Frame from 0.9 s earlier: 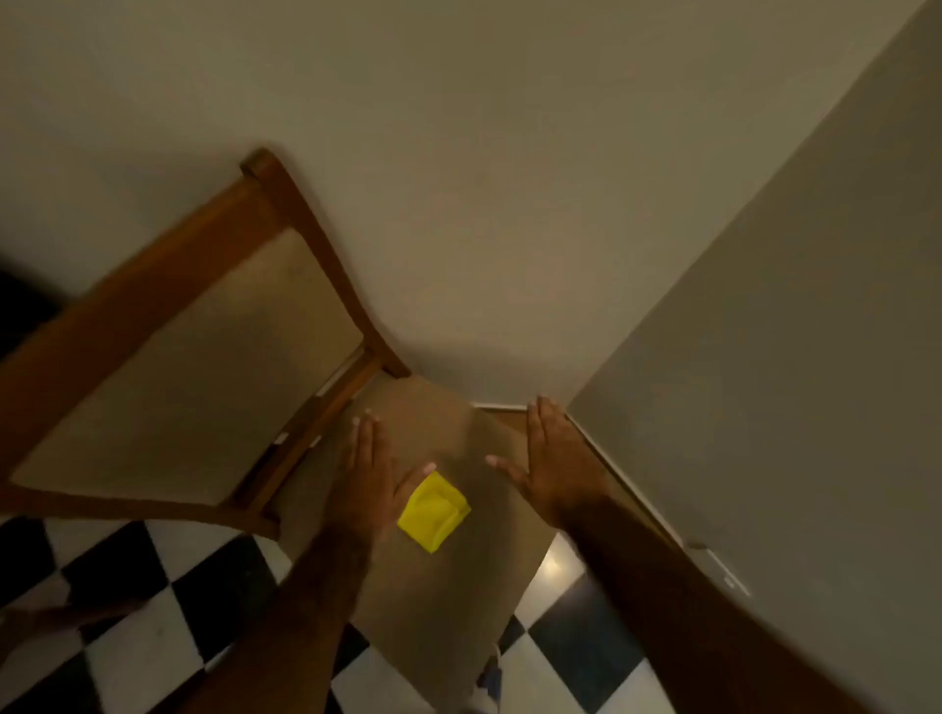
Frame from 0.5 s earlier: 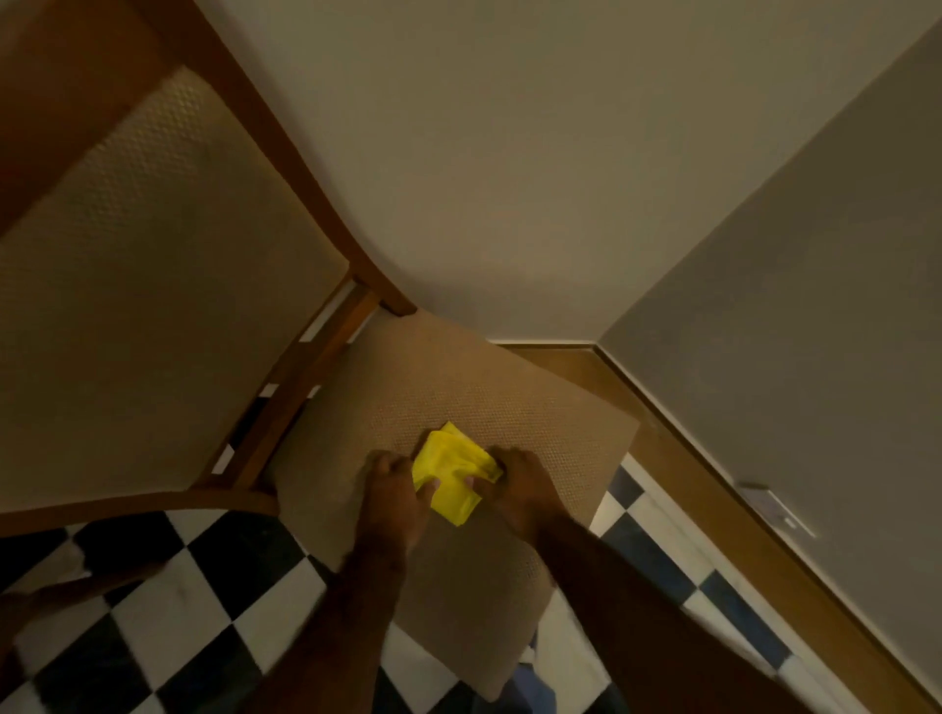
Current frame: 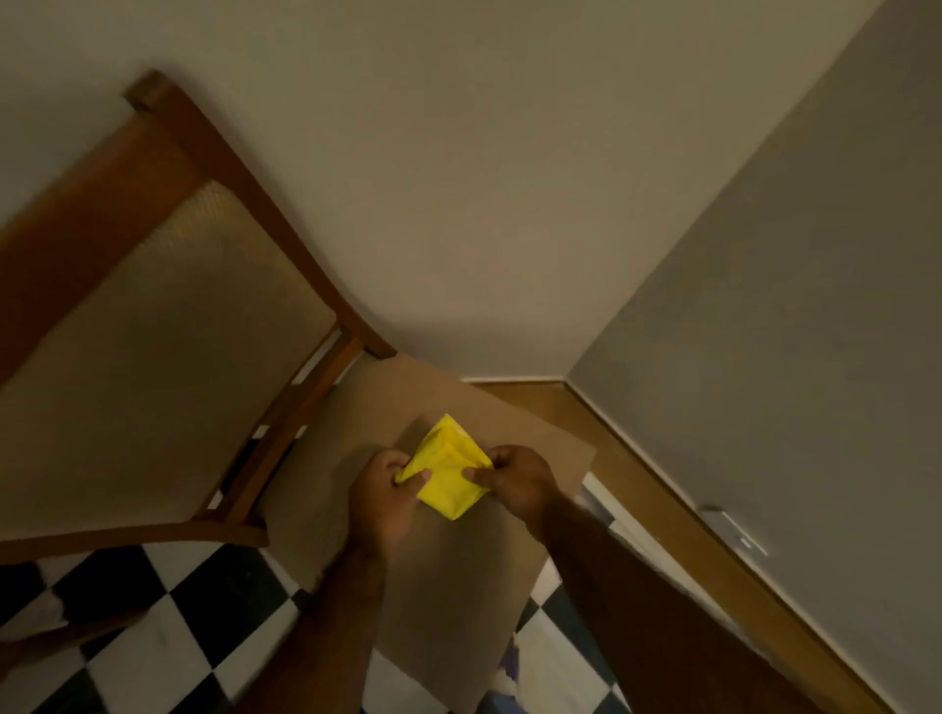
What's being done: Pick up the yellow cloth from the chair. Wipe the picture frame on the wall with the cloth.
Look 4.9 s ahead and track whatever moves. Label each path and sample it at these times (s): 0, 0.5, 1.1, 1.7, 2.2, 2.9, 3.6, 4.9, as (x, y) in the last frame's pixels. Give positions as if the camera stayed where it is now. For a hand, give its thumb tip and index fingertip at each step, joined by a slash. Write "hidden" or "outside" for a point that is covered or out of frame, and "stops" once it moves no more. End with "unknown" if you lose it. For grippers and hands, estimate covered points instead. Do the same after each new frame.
folded yellow cloth: (447, 467) (793, 135) hidden hidden hidden hidden hidden hidden
left hand: (433, 473)/(413, 463) (613, 194)/(580, 163) unknown
right hand: (464, 472)/(479, 473) (775, 172)/(775, 174) unknown

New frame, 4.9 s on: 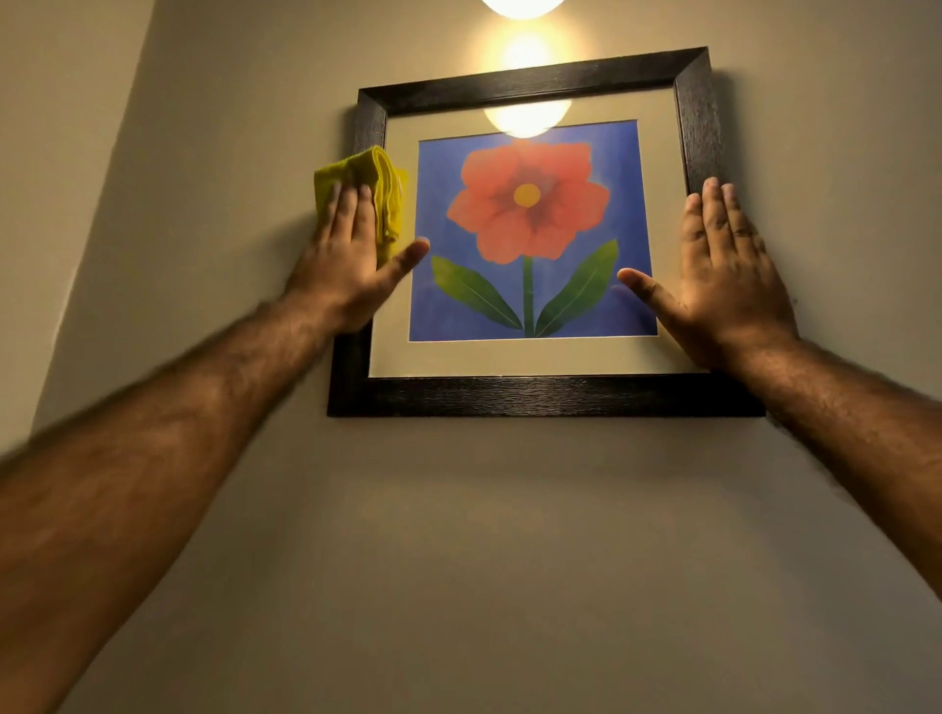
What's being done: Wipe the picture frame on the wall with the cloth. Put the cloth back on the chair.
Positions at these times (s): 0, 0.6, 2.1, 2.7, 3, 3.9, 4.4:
folded yellow cloth: (359, 194) (349, 320) (355, 214) (355, 230) (353, 229) (47, 338) outside
left hand: (422, 245)/(360, 190) (406, 370)/(350, 308) (392, 230)/(360, 211) (348, 219)/(311, 207) (346, 217)/(325, 208) outside outside
right hand: (629, 272)/(707, 194) (629, 271)/(707, 196) (632, 269)/(707, 193) (631, 269)/(708, 193) (630, 269)/(705, 197) (47, 378)/(101, 378) outside

